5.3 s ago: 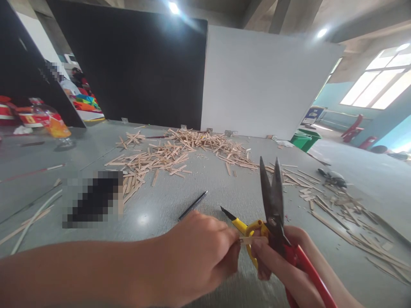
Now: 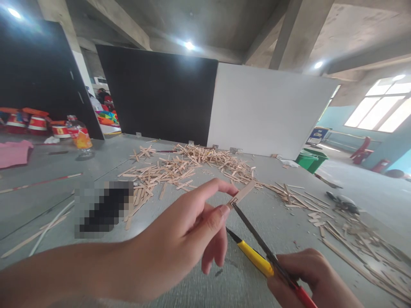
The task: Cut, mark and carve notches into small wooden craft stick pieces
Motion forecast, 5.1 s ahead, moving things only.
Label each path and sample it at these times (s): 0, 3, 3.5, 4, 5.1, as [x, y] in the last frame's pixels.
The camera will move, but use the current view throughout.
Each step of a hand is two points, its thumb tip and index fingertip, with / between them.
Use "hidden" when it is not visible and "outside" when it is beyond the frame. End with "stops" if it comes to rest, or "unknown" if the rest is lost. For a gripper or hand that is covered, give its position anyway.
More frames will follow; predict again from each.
notched wooden craft stick: [235, 200] [218, 218] [227, 230] [226, 214] [224, 200]
left hand: [231, 206]/[230, 190] [234, 198]/[226, 224] [242, 201]/[243, 241] [244, 202]/[249, 210] [217, 199]/[225, 211]

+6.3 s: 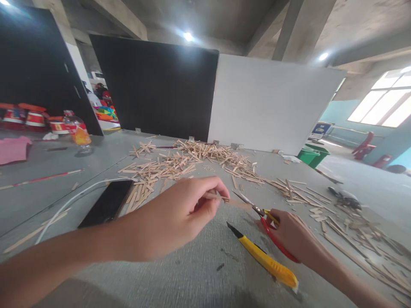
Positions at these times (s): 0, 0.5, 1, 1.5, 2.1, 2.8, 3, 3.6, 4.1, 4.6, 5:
yellow utility knife: [266, 259] [266, 259] [260, 277] [288, 245] [267, 243] [274, 243] [273, 244] [277, 248] [285, 253] [299, 251] [294, 249]
notched wooden craft stick: [227, 200] [224, 193] [215, 203] [230, 227] [230, 223] [231, 237] [231, 237] hidden hidden [230, 234] [229, 233]
left hand: [220, 201]/[225, 209] [225, 199]/[222, 197] [226, 194]/[217, 201] [238, 219]/[230, 220] [233, 219]/[219, 225] [232, 223]/[214, 227] [232, 222]/[215, 227] [235, 221]/[219, 227] [239, 221]/[223, 228] [233, 238]/[228, 233] [222, 240]/[220, 243]
right hand: [259, 219]/[269, 228] [267, 218]/[269, 217] [249, 249]/[242, 251] [254, 234]/[247, 231] [251, 242]/[244, 240] [250, 244]/[244, 244] [249, 247]/[242, 243] [249, 247]/[244, 243] [249, 250]/[244, 244] [251, 245]/[247, 242] [250, 239]/[249, 237]

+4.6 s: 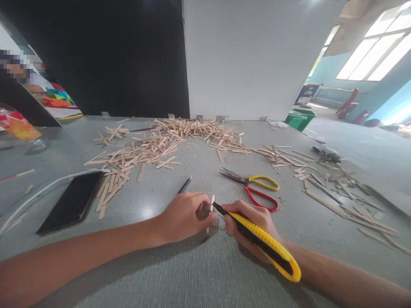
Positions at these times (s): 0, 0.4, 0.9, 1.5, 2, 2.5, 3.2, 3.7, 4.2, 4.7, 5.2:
yellow utility knife: [260, 238] [259, 231] [264, 233] [266, 230] [268, 235] [260, 249] [263, 256] [264, 254] [260, 261] [258, 258] [264, 248]
notched wooden craft stick: [211, 210] [210, 209] [209, 196] [218, 194] [220, 198] [220, 210] [216, 215] stops
left hand: [213, 213]/[210, 209] [202, 217]/[201, 220] [204, 205]/[200, 211] [215, 207]/[205, 225] [216, 211]/[202, 226] [216, 211]/[206, 227] [210, 216]/[200, 227] [213, 215]/[199, 231] [212, 214]/[202, 229] stops
right hand: [228, 219]/[223, 217] [228, 213]/[227, 211] [231, 215]/[230, 211] [227, 212]/[232, 206] [227, 211]/[234, 212] [222, 241]/[235, 231] [226, 238]/[224, 226] [228, 231]/[223, 226] [228, 230]/[223, 228] [228, 230]/[220, 226] [227, 228]/[226, 229]

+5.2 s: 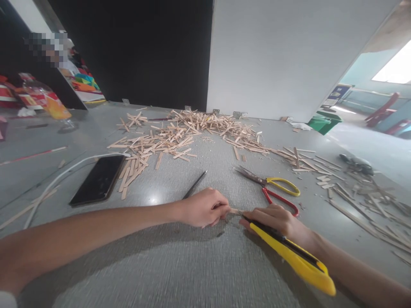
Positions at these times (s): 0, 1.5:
yellow utility knife: [288, 252] [280, 232]
notched wooden craft stick: [235, 211] [223, 186]
left hand: [232, 210]/[220, 223] [233, 180]/[228, 192]
right hand: [247, 225]/[244, 225] [250, 216]/[248, 197]

